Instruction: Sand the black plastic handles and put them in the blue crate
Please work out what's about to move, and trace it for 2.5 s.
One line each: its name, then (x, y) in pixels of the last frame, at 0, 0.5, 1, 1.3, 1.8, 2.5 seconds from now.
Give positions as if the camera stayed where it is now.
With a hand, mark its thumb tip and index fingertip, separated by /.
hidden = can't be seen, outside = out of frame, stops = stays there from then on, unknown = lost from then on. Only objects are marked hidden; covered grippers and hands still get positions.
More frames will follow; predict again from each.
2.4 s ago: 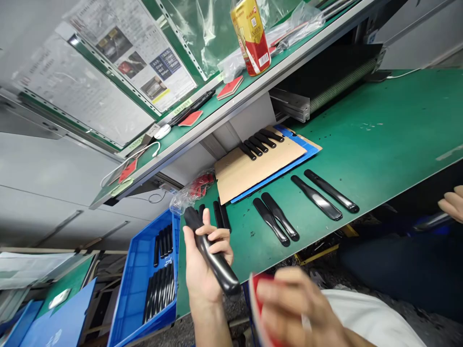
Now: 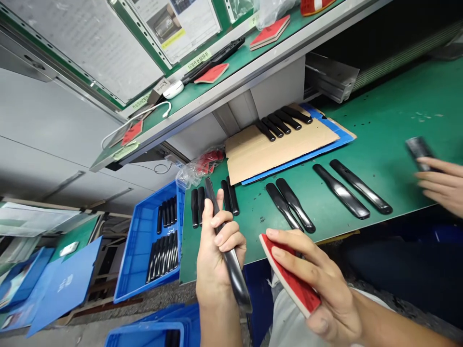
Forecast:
red sanding pad: (289, 276) (349, 290) outside (318, 232) (331, 320) outside
black plastic handle: (228, 249) (224, 238) (238, 247) (199, 241) (248, 253) (249, 258)
left hand: (210, 208)/(222, 193) (211, 213)/(210, 216) (216, 221)/(215, 233) (169, 234)/(192, 224) (232, 209)/(241, 215) (243, 210)/(246, 212)
right hand: (321, 341)/(280, 247) outside/(330, 261) (302, 317)/(305, 293) (313, 253)/(312, 219) outside/(323, 316) outside

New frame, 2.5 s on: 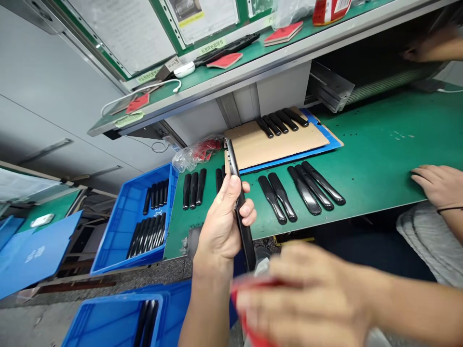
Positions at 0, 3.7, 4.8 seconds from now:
red sanding pad: (255, 307) (301, 216) (313, 168)
black plastic handle: (240, 205) (181, 193) (181, 193)
black plastic handle: (272, 199) (272, 199) (287, 240)
left hand: (239, 172)/(241, 177) (206, 175)/(200, 172) (265, 224)/(269, 216)
right hand: (278, 341)/(251, 309) (310, 210)/(293, 203) (308, 189)/(295, 178)

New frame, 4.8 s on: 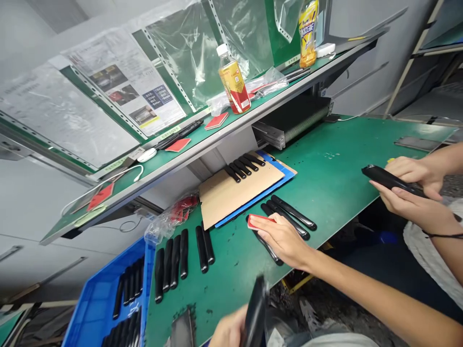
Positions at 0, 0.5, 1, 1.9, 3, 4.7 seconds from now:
red sanding pad: (260, 223) (278, 256) (239, 282) (274, 277) (244, 247) (257, 344)
black plastic handle: (255, 313) (237, 294) (233, 306) (210, 291) (172, 333) (215, 296)
left hand: (231, 300)/(242, 283) (238, 276)/(225, 260) (241, 304)/(243, 275) (197, 257)/(203, 251) (150, 299)/(159, 284) (201, 254)/(215, 280)
right hand: (261, 245)/(249, 237) (282, 245)/(262, 246) (250, 295)/(230, 285) (283, 268)/(262, 257) (259, 273)/(251, 249) outside/(242, 337)

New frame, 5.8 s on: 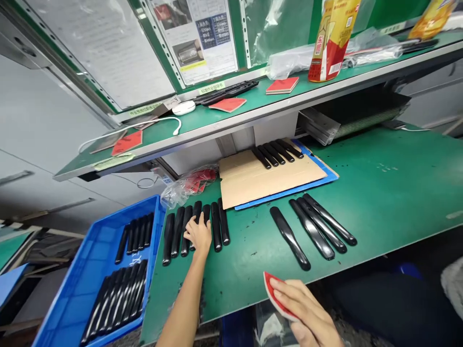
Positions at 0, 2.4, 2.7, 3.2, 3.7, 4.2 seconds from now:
red sanding pad: (279, 296) (329, 247) (380, 267) (383, 316) (319, 285) (384, 291)
black plastic handle: (205, 222) (242, 245) stops
black plastic handle: (290, 237) (311, 334) (266, 320) (275, 277) (275, 277) (275, 287)
left hand: (206, 222)/(203, 214) outside/(301, 292) (255, 315)/(273, 269) (257, 248)/(252, 258) (258, 257)/(249, 272) (262, 253)/(251, 265)
right hand: (294, 331)/(275, 296) (346, 298)/(311, 274) (388, 261)/(341, 232) outside/(402, 332) (320, 258)/(317, 230) (390, 335)/(392, 293)

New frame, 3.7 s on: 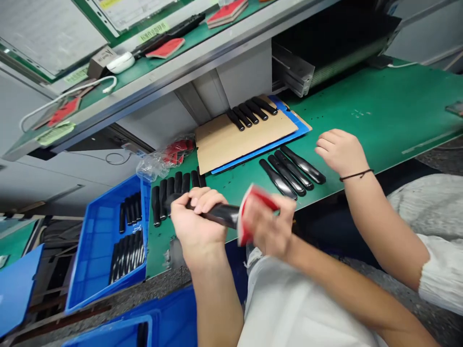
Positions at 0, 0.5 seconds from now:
red sanding pad: (253, 214) (275, 199)
right hand: (258, 195)/(255, 172) (276, 228)/(272, 196)

